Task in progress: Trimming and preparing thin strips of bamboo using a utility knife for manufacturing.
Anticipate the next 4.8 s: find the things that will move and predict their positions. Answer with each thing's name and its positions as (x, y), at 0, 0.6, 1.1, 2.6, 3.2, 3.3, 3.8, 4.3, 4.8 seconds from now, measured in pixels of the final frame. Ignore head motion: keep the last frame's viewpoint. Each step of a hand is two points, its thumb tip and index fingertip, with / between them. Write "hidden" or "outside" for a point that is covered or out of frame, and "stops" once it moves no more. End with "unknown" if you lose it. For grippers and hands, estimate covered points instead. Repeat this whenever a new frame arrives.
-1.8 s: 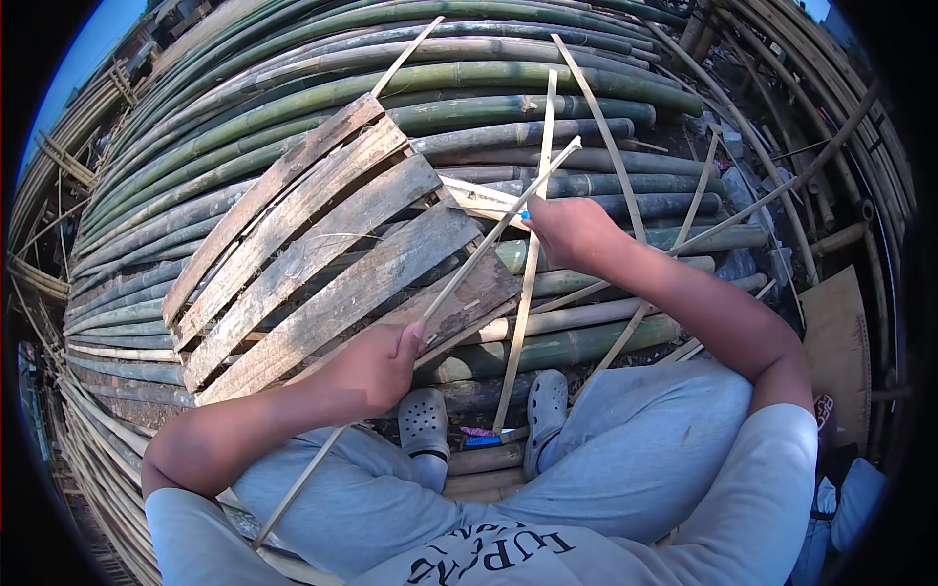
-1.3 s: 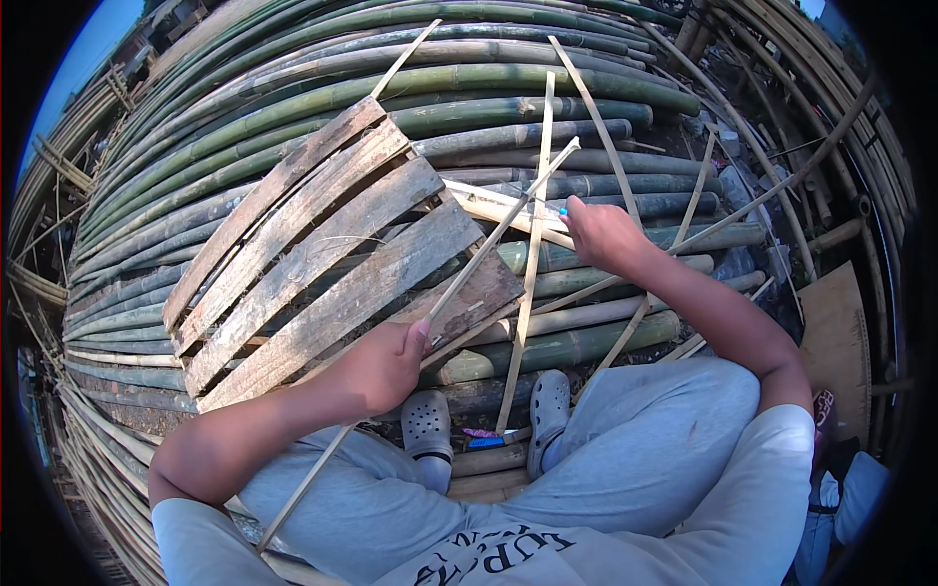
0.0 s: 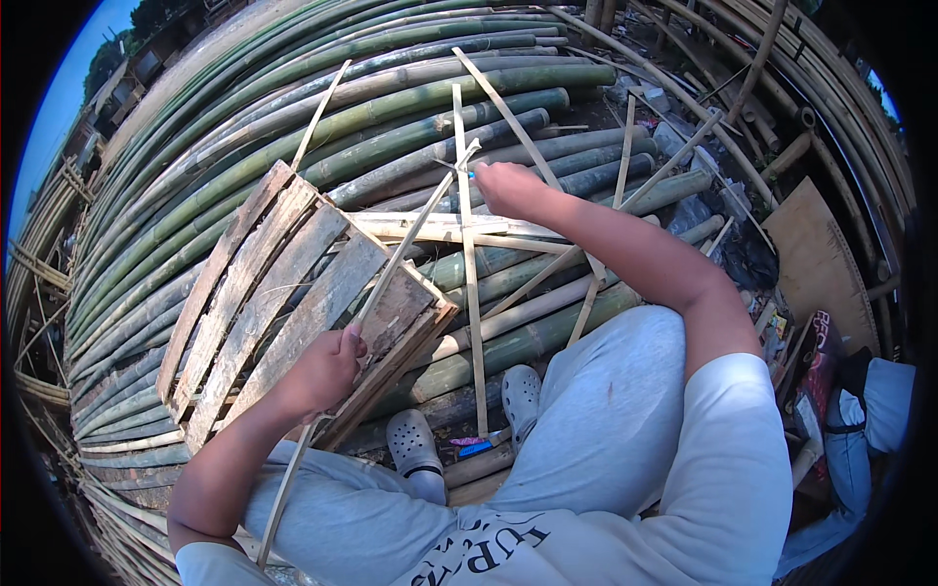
long thin bamboo strip: (362, 316) (361, 316) (362, 315) (368, 316) (363, 325) stops
blue-handled utility knife: (469, 173) (432, 208) (435, 210) (446, 202) (453, 201) (441, 215) (473, 172) (445, 224) (479, 171)
left hand: (357, 324)/(360, 357) (358, 326)/(357, 361) (356, 326)/(356, 360) (364, 318)/(371, 353) (360, 329)/(363, 366) (359, 329)/(360, 364) (358, 333)/(361, 374) stops
right hand: (481, 185)/(489, 185) (445, 214)/(459, 211) (446, 214)/(459, 210) (451, 207)/(466, 201) (461, 209)/(477, 206) (453, 215)/(469, 211) (472, 183)/(487, 180) (455, 216)/(471, 211) (478, 179)/(493, 179)

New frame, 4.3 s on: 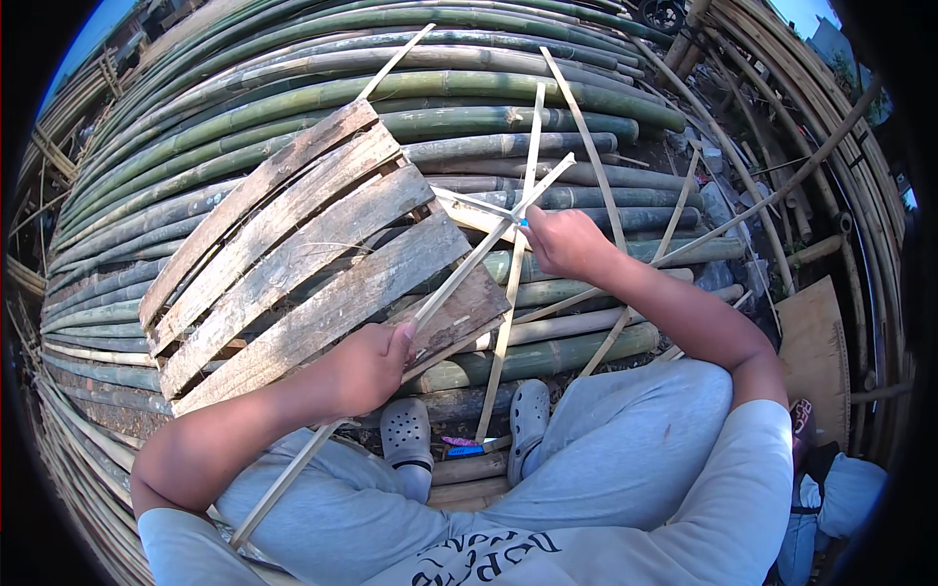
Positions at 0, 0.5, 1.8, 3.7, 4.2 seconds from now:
long thin bamboo strip: (419, 318) (426, 313) (422, 311) (451, 302) (437, 305)
blue-handled utility knife: (522, 221) (568, 179) (542, 195) (590, 170) (559, 184)
left hand: (420, 321)/(406, 362) (422, 319)/(413, 364) (421, 316)/(409, 356) (442, 310)/(427, 352) (432, 310)/(427, 351)
right hand: (536, 217)/(552, 217) (565, 186)/(579, 191) (552, 199)/(567, 197) (587, 176)/(597, 185) (555, 191)/(568, 196)

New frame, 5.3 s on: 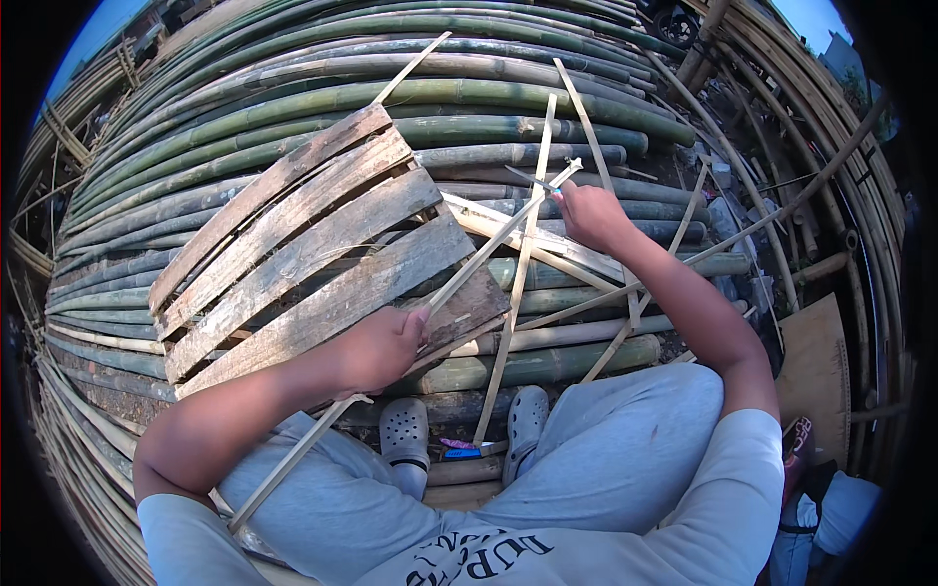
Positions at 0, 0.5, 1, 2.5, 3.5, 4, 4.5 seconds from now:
long thin bamboo strip: (434, 305) (436, 303) (435, 301) (502, 280) (487, 246) (469, 253) (477, 261)
blue-handled utility knife: (555, 192) (583, 176) (571, 205) (597, 173) (685, 113) (679, 178) (637, 195)
left hand: (433, 307)/(421, 347) (434, 304)/(421, 345) (432, 307)/(419, 346) (498, 286)/(499, 328) (486, 250)/(485, 288) (470, 255)/(475, 293) (478, 257)/(473, 296)
right hand: (562, 200)/(577, 204) (582, 182)/(594, 192) (568, 212)/(579, 219) (598, 172)/(598, 200) (686, 98)/(697, 156) (684, 166)/(690, 221) (637, 185)/(649, 231)

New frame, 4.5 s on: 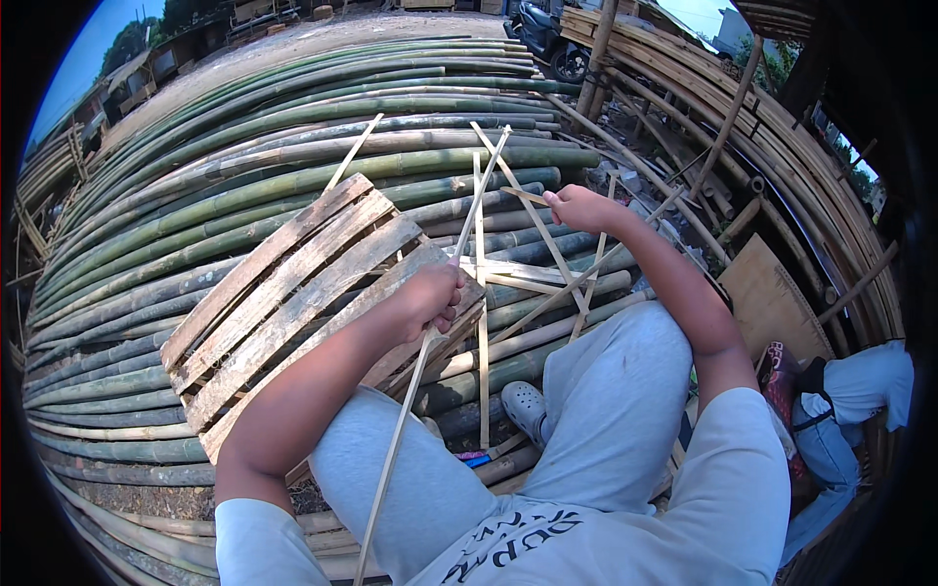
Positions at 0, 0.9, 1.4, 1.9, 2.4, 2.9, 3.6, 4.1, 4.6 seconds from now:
long thin bamboo strip: (456, 259) (467, 259) (451, 273) (470, 297) (463, 286) (452, 310) (455, 315) stops
blue-handled utility knife: (547, 201) (585, 169) (523, 165) (499, 243) (504, 222) (505, 247) (503, 246) (533, 227) (529, 211)
left hand: (456, 257)/(459, 283) (468, 253)/(484, 283) (449, 272)/(462, 306) (461, 297)/(471, 330) (463, 290)/(469, 313) (450, 313)/(455, 336) stops
right hand: (544, 194)/(562, 223) (590, 163)/(590, 193) (527, 161)/(529, 185) (494, 253)/(500, 249) (499, 232)/(499, 229) (514, 247)/(527, 247) (511, 244)/(525, 246) (529, 237)/(536, 245) (523, 218)/(524, 211)

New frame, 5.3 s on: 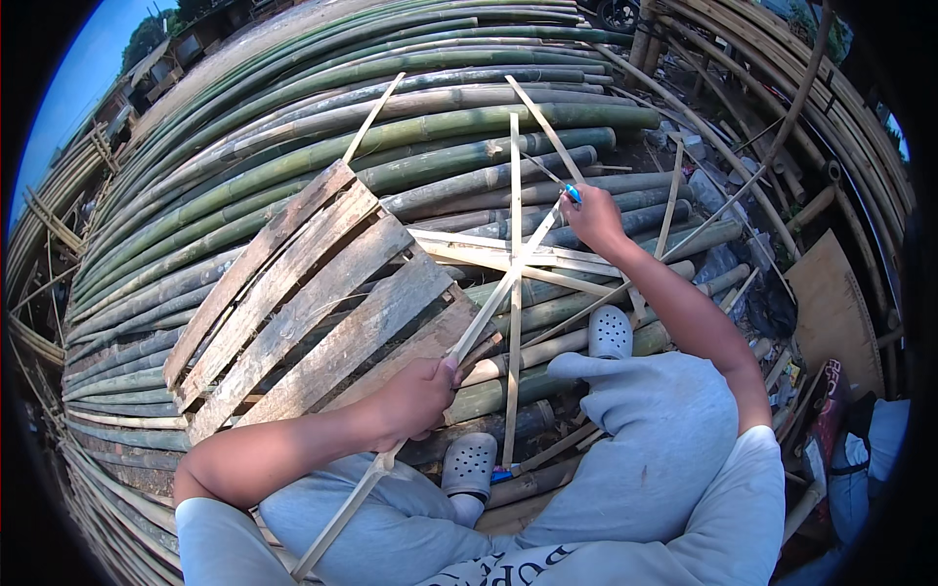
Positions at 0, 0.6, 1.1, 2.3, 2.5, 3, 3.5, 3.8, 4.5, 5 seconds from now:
blue-handled utility knife: (569, 190) (581, 188) (580, 190) (595, 219) (594, 220) (596, 226) (602, 209) (588, 203) (574, 212) (571, 210)
right hand: (565, 200)/(571, 203) (568, 198)/(573, 205) (568, 205)/(574, 211) (575, 225)/(580, 235) (572, 225)/(579, 237) (573, 230)/(576, 241) (578, 208)/(580, 219) (576, 208)/(581, 206) (571, 215)/(580, 209) (570, 216)/(578, 209)

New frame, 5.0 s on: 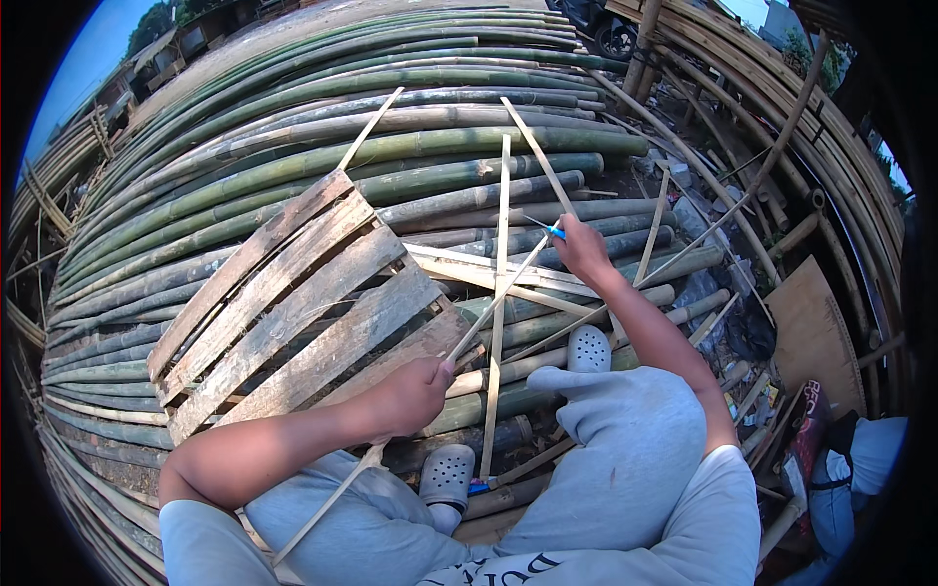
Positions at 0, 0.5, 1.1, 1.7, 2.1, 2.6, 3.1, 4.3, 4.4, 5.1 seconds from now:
long thin bamboo strip: (454, 355) (453, 352) (455, 354) (451, 354) (453, 352) (451, 352) (429, 333) (435, 344) (439, 357) (440, 352)
blue-handled utility knife: (555, 231) (551, 228) (582, 209) (634, 223) (610, 219) (598, 224) (531, 226) (499, 289) (494, 289) (520, 259)
left hand: (453, 362)/(443, 389) (452, 361)/(442, 391) (453, 359)/(445, 389) (448, 359)/(442, 394) (447, 357)/(445, 390) (444, 357)/(444, 390) (426, 339)/(431, 370) (434, 352)/(429, 382) (439, 358)/(431, 386) (440, 354)/(436, 387)
right hand: (555, 237)/(563, 231) (550, 229)/(559, 227) (571, 216)/(579, 218) (614, 225)/(613, 229) (598, 217)/(595, 227) (589, 220)/(584, 220) (536, 228)/(531, 242) (503, 287)/(523, 286) (499, 290)/(519, 288) (525, 259)/(541, 262)

